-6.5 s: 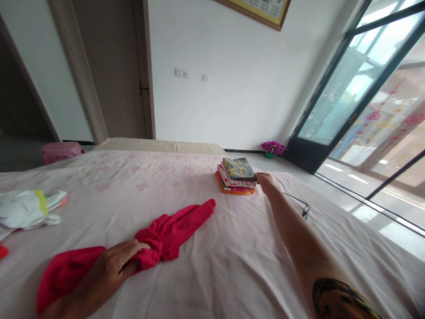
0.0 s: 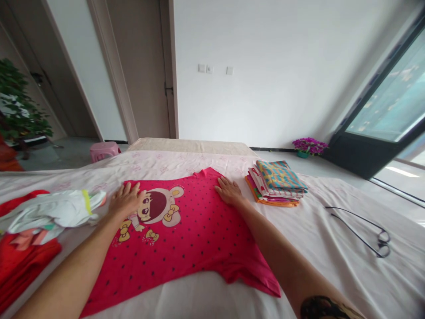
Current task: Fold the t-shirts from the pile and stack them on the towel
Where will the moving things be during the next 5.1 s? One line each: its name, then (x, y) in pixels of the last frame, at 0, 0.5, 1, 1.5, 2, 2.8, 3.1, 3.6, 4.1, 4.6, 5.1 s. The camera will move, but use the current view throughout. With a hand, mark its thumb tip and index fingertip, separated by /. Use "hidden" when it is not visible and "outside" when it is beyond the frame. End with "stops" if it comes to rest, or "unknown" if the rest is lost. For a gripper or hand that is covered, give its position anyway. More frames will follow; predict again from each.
pink cartoon-print t-shirt: (183, 235) (183, 235) (183, 235) (173, 245) stops
left hand: (143, 192)/(138, 184) (161, 210)/(157, 198) (141, 222)/(142, 208) (225, 295)/(227, 286) (225, 283)/(228, 291) (229, 292)/(230, 300) (236, 301)/(233, 304) (229, 283)/(233, 284) (184, 290)/(199, 279) (179, 313)/(190, 269) outside/(117, 289)
right hand: (217, 187)/(219, 179) (211, 222)/(214, 204) (241, 229)/(236, 219) (252, 277)/(240, 269) (262, 275)/(246, 275) (290, 292)/(272, 294) (264, 252)/(255, 251) (252, 243)/(248, 221) (251, 243)/(246, 222) (251, 243)/(244, 225) (262, 253)/(251, 254)

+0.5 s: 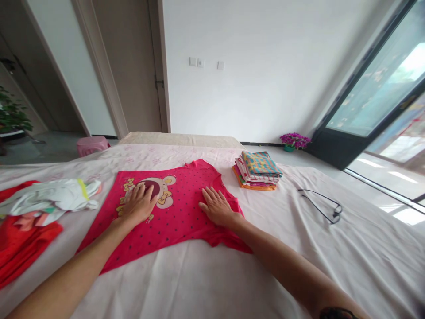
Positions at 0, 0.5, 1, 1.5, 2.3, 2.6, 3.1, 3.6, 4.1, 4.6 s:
left hand: (156, 196)/(151, 186) (137, 206)/(137, 195) (209, 253)/(212, 247) (210, 246)/(212, 251) (213, 251)/(214, 257) (218, 256)/(216, 259) (212, 240)/(216, 243) (176, 252)/(189, 245) (173, 268)/(181, 238) (103, 293)/(120, 255)
right hand: (200, 203)/(204, 189) (225, 207)/(222, 200) (232, 241)/(223, 236) (240, 239)/(228, 240) (260, 248)/(247, 251) (242, 221)/(236, 222) (234, 218)/(232, 202) (234, 218)/(231, 203) (234, 218)/(229, 205) (241, 224)/(232, 226)

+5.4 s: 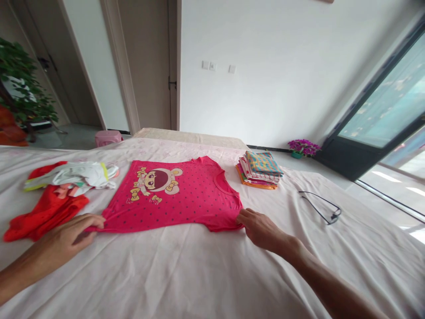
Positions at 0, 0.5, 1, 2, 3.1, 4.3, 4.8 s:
pink cartoon-print t-shirt: (176, 194) (179, 185) (178, 183) (180, 187) (176, 186) stops
left hand: (93, 230)/(102, 226) (117, 189)/(120, 186) unknown
right hand: (252, 230)/(241, 230) (232, 180)/(227, 179) (227, 173)/(227, 176) (227, 181)/(227, 179) (206, 190)/(206, 180) (206, 189)/(208, 177) (201, 193)/(200, 182)

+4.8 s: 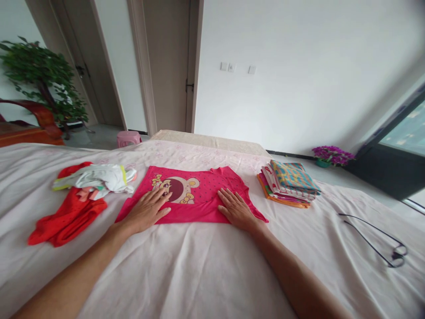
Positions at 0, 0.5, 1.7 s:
left hand: (169, 209)/(171, 194) (161, 201)/(162, 187) (163, 171)/(163, 167)
right hand: (220, 207)/(219, 193) (228, 199)/(230, 187) (230, 172)/(231, 172)

